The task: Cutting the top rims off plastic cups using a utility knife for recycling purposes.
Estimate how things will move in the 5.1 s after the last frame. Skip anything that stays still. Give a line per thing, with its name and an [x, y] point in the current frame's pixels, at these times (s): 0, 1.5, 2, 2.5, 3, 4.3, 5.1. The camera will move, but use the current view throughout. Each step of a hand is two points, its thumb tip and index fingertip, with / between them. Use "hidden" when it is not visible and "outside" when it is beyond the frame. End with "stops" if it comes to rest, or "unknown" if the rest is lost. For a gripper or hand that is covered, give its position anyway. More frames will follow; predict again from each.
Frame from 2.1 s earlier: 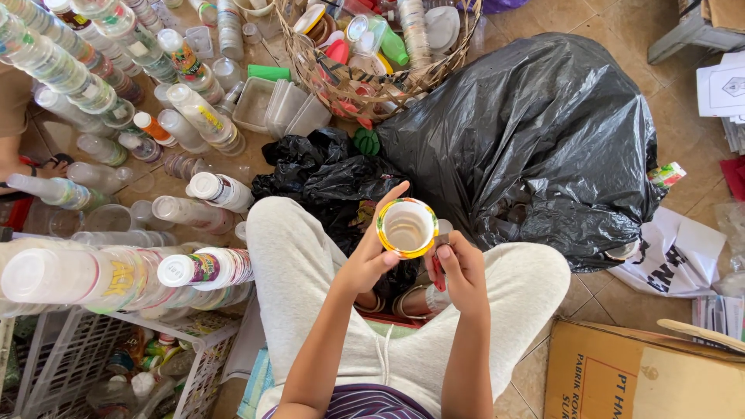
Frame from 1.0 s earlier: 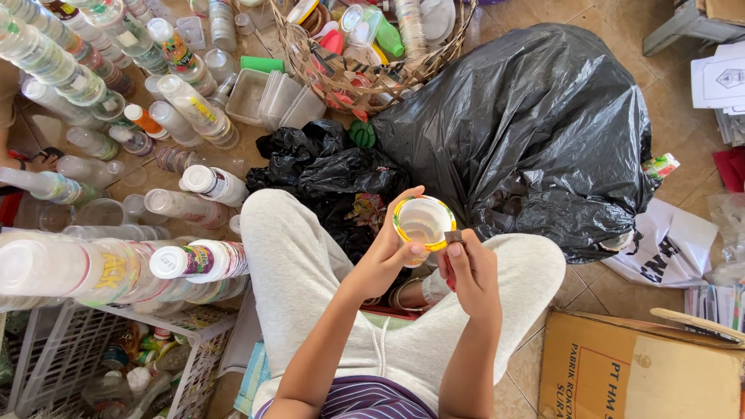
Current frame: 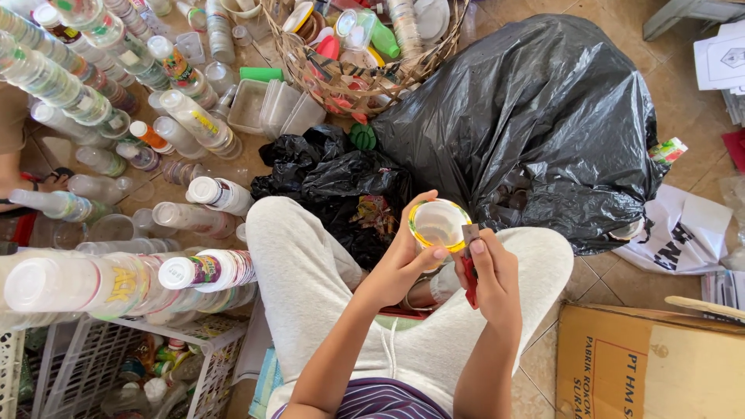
white plastic cup with orange fruit label: [439, 228] [431, 230] [437, 238] [436, 240] [430, 239] [364, 236] [386, 292]
red utility knife: [470, 267] [465, 266] [468, 270] [468, 269] [463, 278] [402, 270] [433, 275]
left hand: [443, 247]/[431, 193] [435, 254]/[425, 193] [440, 263]/[430, 199] [452, 279]/[425, 201] [456, 276]/[414, 204] [393, 246]/[360, 203] [351, 261]/[379, 219]
right hand: [480, 236]/[459, 257] [468, 253]/[458, 269] [471, 258]/[463, 275] [477, 257]/[469, 274] [475, 254]/[466, 268] [386, 226]/[394, 217] [430, 282]/[434, 257]

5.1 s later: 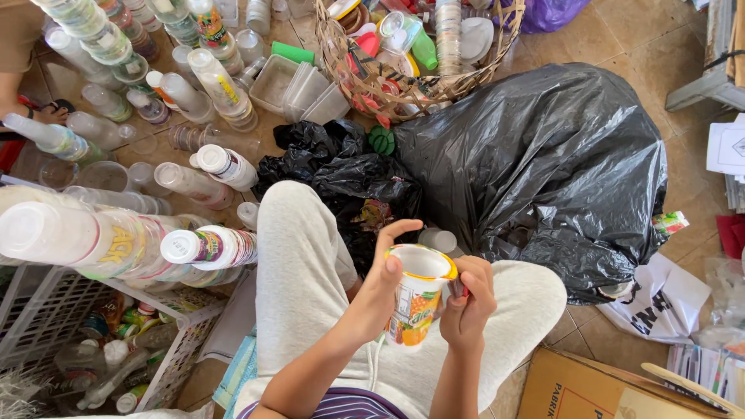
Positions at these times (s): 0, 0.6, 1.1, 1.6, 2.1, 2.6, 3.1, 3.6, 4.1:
white plastic cup with orange fruit label: [416, 296] [437, 310] [438, 306] [429, 301] [435, 286] [435, 291] [432, 288] [433, 273] [413, 245]
red utility knife: [459, 286] [481, 282] [482, 279] [497, 296] [488, 309] [473, 319] [475, 303] [469, 277] [435, 233]
left hand: [390, 259]/[415, 222] [429, 260]/[450, 239] [433, 266]/[443, 234] [424, 251]/[445, 258] [436, 299]/[437, 252] [445, 326]/[430, 262] [444, 325]/[425, 256] [446, 305]/[423, 239] [437, 257]/[415, 207]
right hand: [454, 293]/[463, 269] [471, 285]/[480, 260] [475, 282]/[480, 262] [460, 285]/[460, 278] [457, 305]/[459, 297] [465, 332]/[475, 296] [467, 315]/[479, 276] [470, 288]/[474, 244] [433, 200]/[446, 187]

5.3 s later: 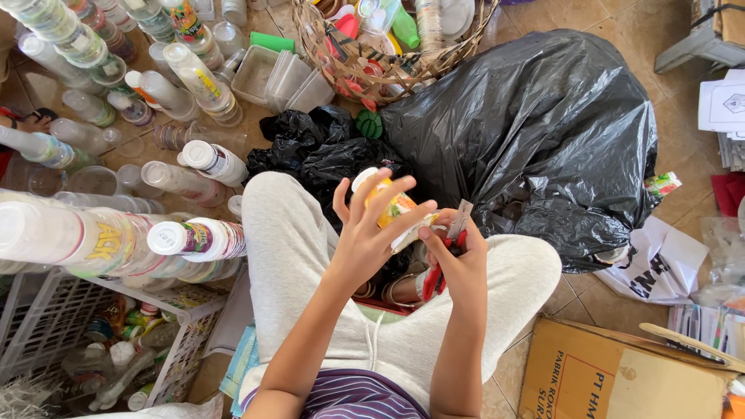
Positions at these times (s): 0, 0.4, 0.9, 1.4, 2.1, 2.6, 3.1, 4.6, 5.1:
white plastic cup with orange fruit label: [395, 211] [418, 203] [380, 192] [394, 213] [376, 208] [377, 210] [381, 207] [388, 209] [393, 213]
red utility knife: [448, 248] [455, 253] [437, 260] [480, 259] [455, 251] [458, 255] [463, 247] [457, 234] [456, 232]
left hand: [421, 223]/[431, 202] [397, 232]/[349, 154] [382, 186]/[373, 154] [411, 214]/[377, 167] [381, 200]/[362, 172] [383, 207]/[362, 170] [387, 200]/[367, 168] [395, 192]/[385, 185] [388, 189]/[393, 193]
right hand: [425, 230]/[437, 218] [443, 230]/[451, 214] [464, 233]/[423, 228] [441, 247]/[424, 241] [422, 246]/[423, 250] [423, 247]/[416, 239] [423, 240]/[420, 229] [443, 216]/[442, 217] [450, 212]/[448, 214]

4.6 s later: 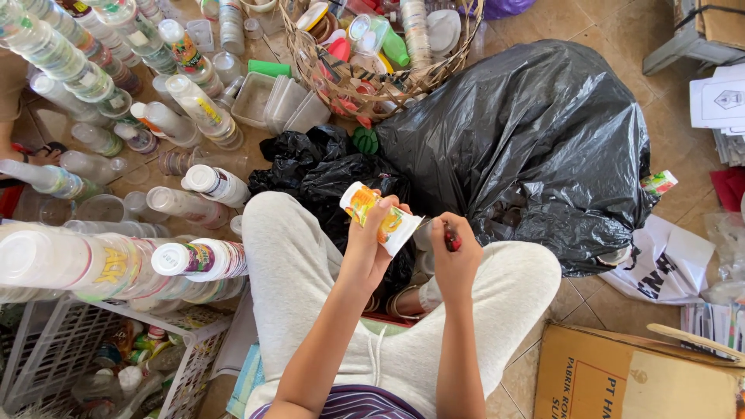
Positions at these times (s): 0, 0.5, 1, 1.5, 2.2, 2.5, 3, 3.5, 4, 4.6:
white plastic cup with orange fruit label: [380, 218] [387, 221] [371, 211] [370, 211] [380, 203] [375, 212] [387, 224] [390, 232] [385, 225] [381, 220]
red utility knife: [449, 239] [449, 237] [454, 238] [416, 227] [429, 263] [440, 258] [439, 274] [441, 276] [439, 270] [436, 267]
left hand: [384, 200]/[376, 194] [380, 198]/[386, 202] [381, 204]/[341, 189] [357, 183]/[372, 188] [367, 185]/[385, 159] [358, 188]/[371, 169] [374, 207]/[386, 167] [377, 210]/[385, 178] [365, 202]/[376, 177] [362, 199]/[377, 178]
right hand: [434, 221]/[434, 223] [442, 217]/[440, 220] [443, 219]/[442, 217] [402, 210]/[406, 212] [440, 231]/[432, 237] [440, 253]/[430, 258] [423, 266]/[422, 253] [425, 270]/[421, 269] stops

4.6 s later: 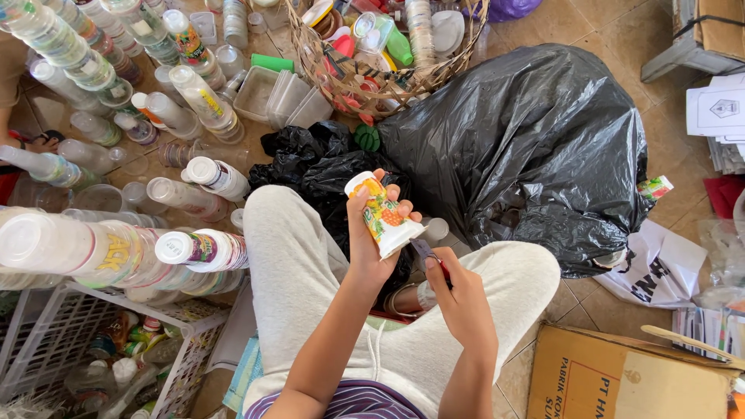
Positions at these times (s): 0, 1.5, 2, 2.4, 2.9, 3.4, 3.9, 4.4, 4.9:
white plastic cup with orange fruit label: [383, 214] [392, 218] [394, 216] [395, 216] [392, 216] [392, 216] [390, 216] [368, 214] [358, 218]
left hand: [365, 193]/[380, 173] [376, 195]/[386, 181] [372, 194]/[387, 184] [382, 196]/[391, 191] [382, 198]/[382, 179] [381, 197]/[388, 194] [377, 195]/[387, 193] [363, 200]/[347, 182] [350, 206]/[332, 190]
right hand: [429, 263]/[423, 260] [433, 261]/[428, 260] [435, 255]/[431, 269] [435, 256]/[432, 272] [439, 248]/[431, 258] [429, 248]/[423, 261] [416, 262]/[414, 274] [406, 256]/[400, 250] [406, 243]/[395, 236]

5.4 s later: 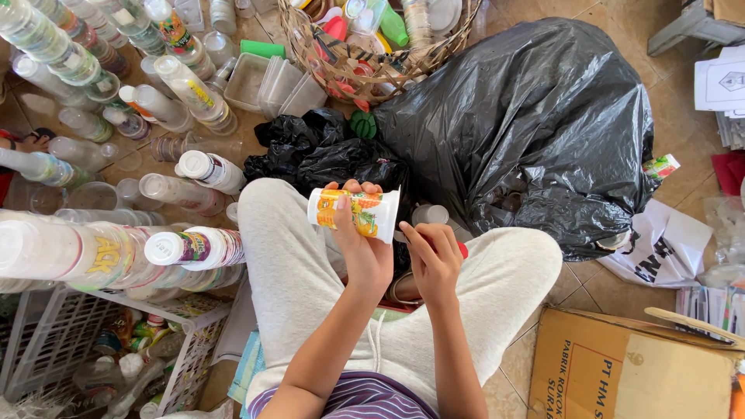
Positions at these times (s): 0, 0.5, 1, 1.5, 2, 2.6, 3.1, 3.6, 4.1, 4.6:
white plastic cup with orange fruit label: [354, 213] [355, 195] [377, 203] [393, 214] [407, 209] [391, 246] [388, 266] [380, 257] [404, 255] [383, 237]
red utility knife: [433, 244] [450, 241] [443, 268] [453, 261] [463, 274] [444, 259] [437, 255] [433, 258] [431, 253] [428, 248]
left hand: [340, 198]/[332, 187] [319, 174]/[341, 165] [350, 185]/[375, 167] [373, 196]/[406, 171] [403, 220]/[411, 180] [432, 258]/[398, 227] [425, 273]/[387, 244] [418, 265]/[381, 235] [432, 270]/[404, 228] [402, 250]/[367, 208]
right hand: [411, 231]/[400, 223] [440, 234]/[436, 229] [462, 248]/[442, 248] [430, 252]/[445, 233] [440, 244]/[459, 241] [460, 273]/[432, 251] [442, 268]/[424, 251] [438, 264]/[419, 253] [453, 259]/[427, 248] [438, 254]/[417, 247]

